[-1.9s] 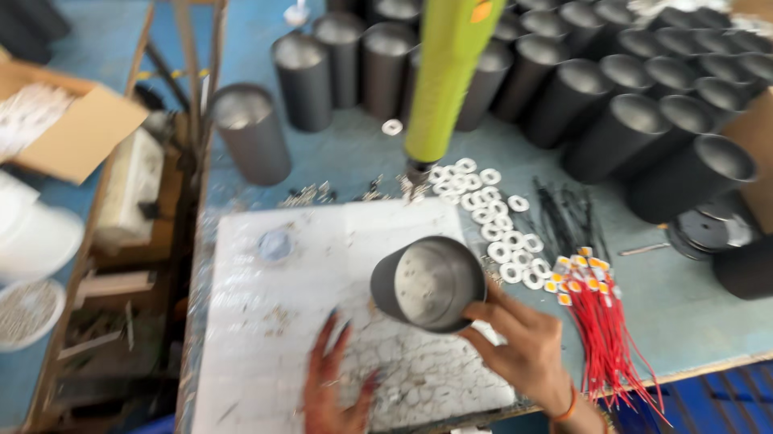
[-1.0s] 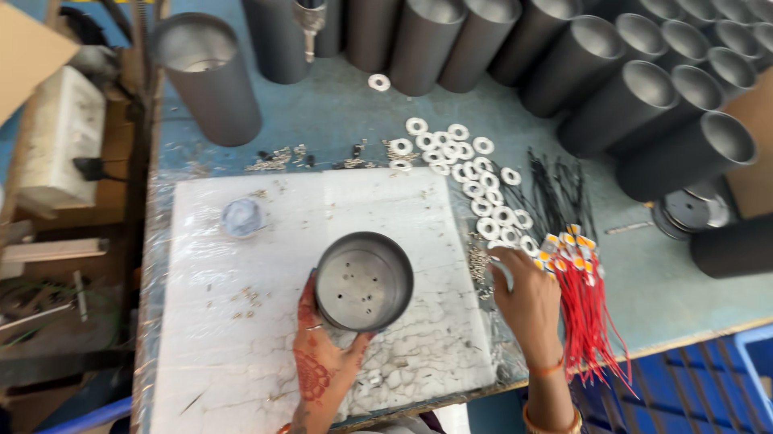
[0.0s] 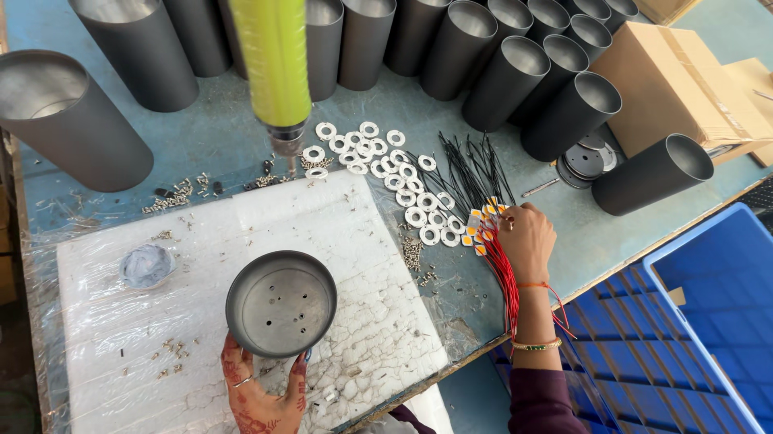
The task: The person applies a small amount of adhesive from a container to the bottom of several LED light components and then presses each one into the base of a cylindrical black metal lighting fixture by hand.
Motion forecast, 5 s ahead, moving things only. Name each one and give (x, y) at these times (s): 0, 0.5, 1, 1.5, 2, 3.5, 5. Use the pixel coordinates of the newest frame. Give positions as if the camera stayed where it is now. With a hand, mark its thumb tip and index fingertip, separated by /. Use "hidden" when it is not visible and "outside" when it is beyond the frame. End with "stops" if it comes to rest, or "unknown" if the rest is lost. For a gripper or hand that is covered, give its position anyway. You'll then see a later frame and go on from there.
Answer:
LED chip with red and black wires: hidden (497, 214) (514, 209) (414, 265) (256, 385) (107, 358) (107, 359)
left hand: (301, 358)/(234, 326) (299, 360)/(234, 328) (286, 363)/(228, 334) (295, 417)/(277, 400) (245, 401)/(231, 396) (113, 380)/(107, 368) (111, 381)/(107, 370)
right hand: (506, 220)/(505, 217) (501, 220)/(501, 218) (511, 204)/(510, 204) (412, 252)/(413, 255) (290, 365)/(268, 359) (155, 262)/(132, 270) (150, 249)/(125, 257)

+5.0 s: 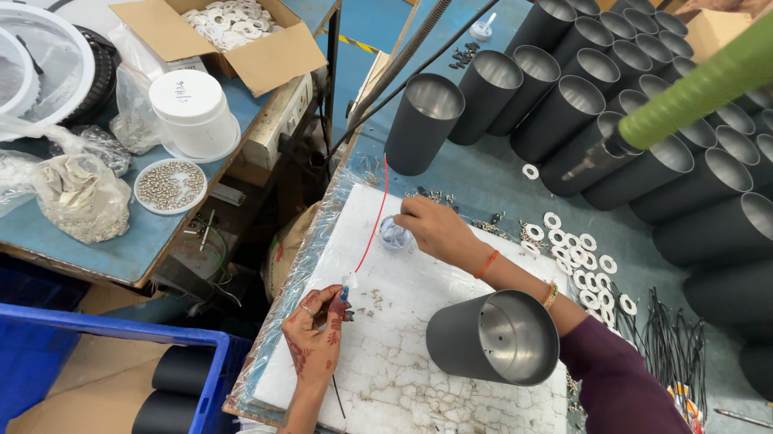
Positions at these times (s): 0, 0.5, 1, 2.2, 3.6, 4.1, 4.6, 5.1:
small adhesive applicator stick: (396, 227) (395, 227) (404, 247) (399, 228) (394, 224) (397, 219) (408, 224) (403, 244)
right hand: (413, 228)/(398, 222) (407, 231)/(398, 230) (425, 258)/(409, 251) (420, 232)/(403, 229) (414, 225)/(396, 221) (417, 219)/(403, 218) (432, 226)/(413, 226) (419, 253)/(407, 246)

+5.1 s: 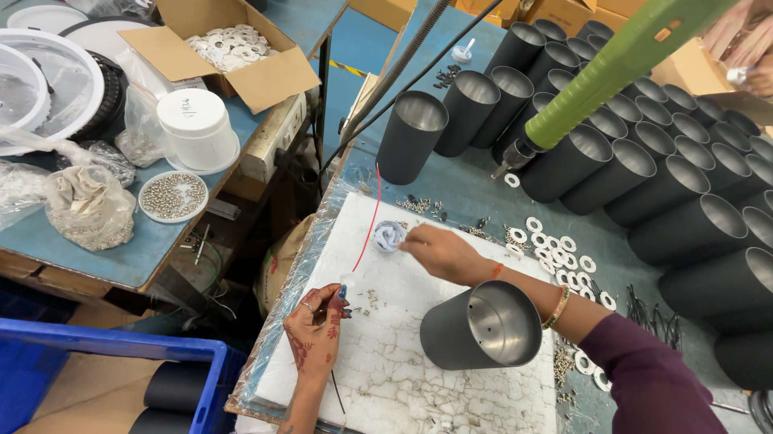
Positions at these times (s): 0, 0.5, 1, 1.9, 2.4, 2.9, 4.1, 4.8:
small adhesive applicator stick: (397, 245) (406, 251) (407, 225) (388, 231) (398, 248) (410, 251) (407, 240) (415, 250)
right hand: (413, 253)/(401, 246) (431, 266)/(412, 255) (415, 226)/(412, 220) (391, 230)/(384, 228) (422, 253)/(405, 250) (434, 263)/(423, 259) (416, 242)/(410, 237) (438, 259)/(427, 255)

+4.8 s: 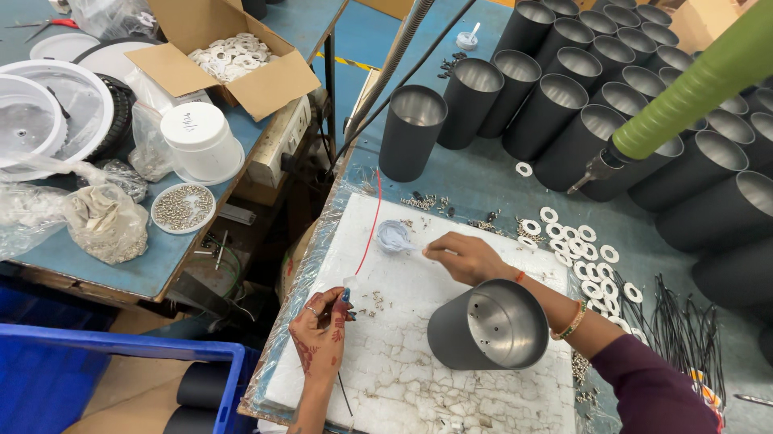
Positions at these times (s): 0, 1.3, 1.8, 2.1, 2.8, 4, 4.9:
small adhesive applicator stick: (414, 248) (406, 243) (408, 239) (409, 240) (416, 241) (430, 244) (417, 234)
right hand: (439, 256)/(427, 252) (415, 252)/(419, 252) (418, 248)/(421, 245) (421, 251)/(421, 247) (432, 252)/(430, 248) (440, 253)/(441, 252) (434, 246)/(426, 239)

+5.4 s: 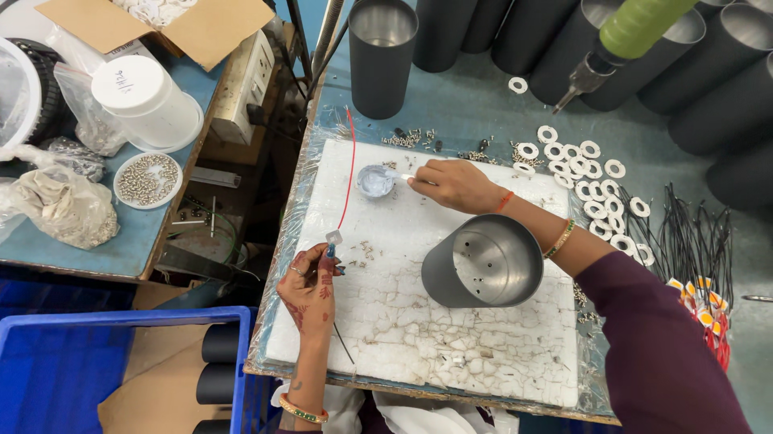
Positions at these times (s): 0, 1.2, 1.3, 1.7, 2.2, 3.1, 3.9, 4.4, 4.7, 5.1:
small adhesive applicator stick: (403, 177) (390, 181) (390, 179) (383, 187) (393, 186) (403, 178) (402, 176) (398, 169) (387, 171) (403, 170)
right hand: (420, 188)/(413, 182) (411, 192)/(403, 186) (407, 189)/(402, 184) (395, 197)/(388, 192) (412, 196)/(406, 190) (418, 189)/(419, 186) (416, 172)/(414, 169) (415, 167)/(411, 161) (403, 176)/(393, 173) (416, 176)/(417, 174)

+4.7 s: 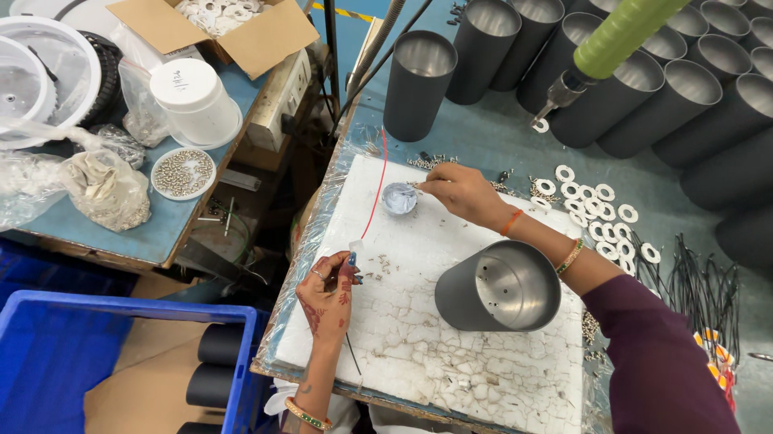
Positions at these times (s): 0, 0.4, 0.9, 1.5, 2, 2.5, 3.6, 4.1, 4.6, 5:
small adhesive applicator stick: (413, 186) (428, 186) (408, 182) (411, 189) (412, 198) (404, 196) (410, 187) (416, 196) (424, 196) (412, 188)
right hand: (428, 192)/(419, 188) (441, 194)/(441, 191) (424, 180)/(412, 176) (421, 185)/(414, 187) (418, 190)/(412, 190) (414, 193)/(405, 194) (426, 189)/(415, 186) (444, 210)/(430, 198) (449, 207)/(434, 198) (424, 184)/(421, 180)

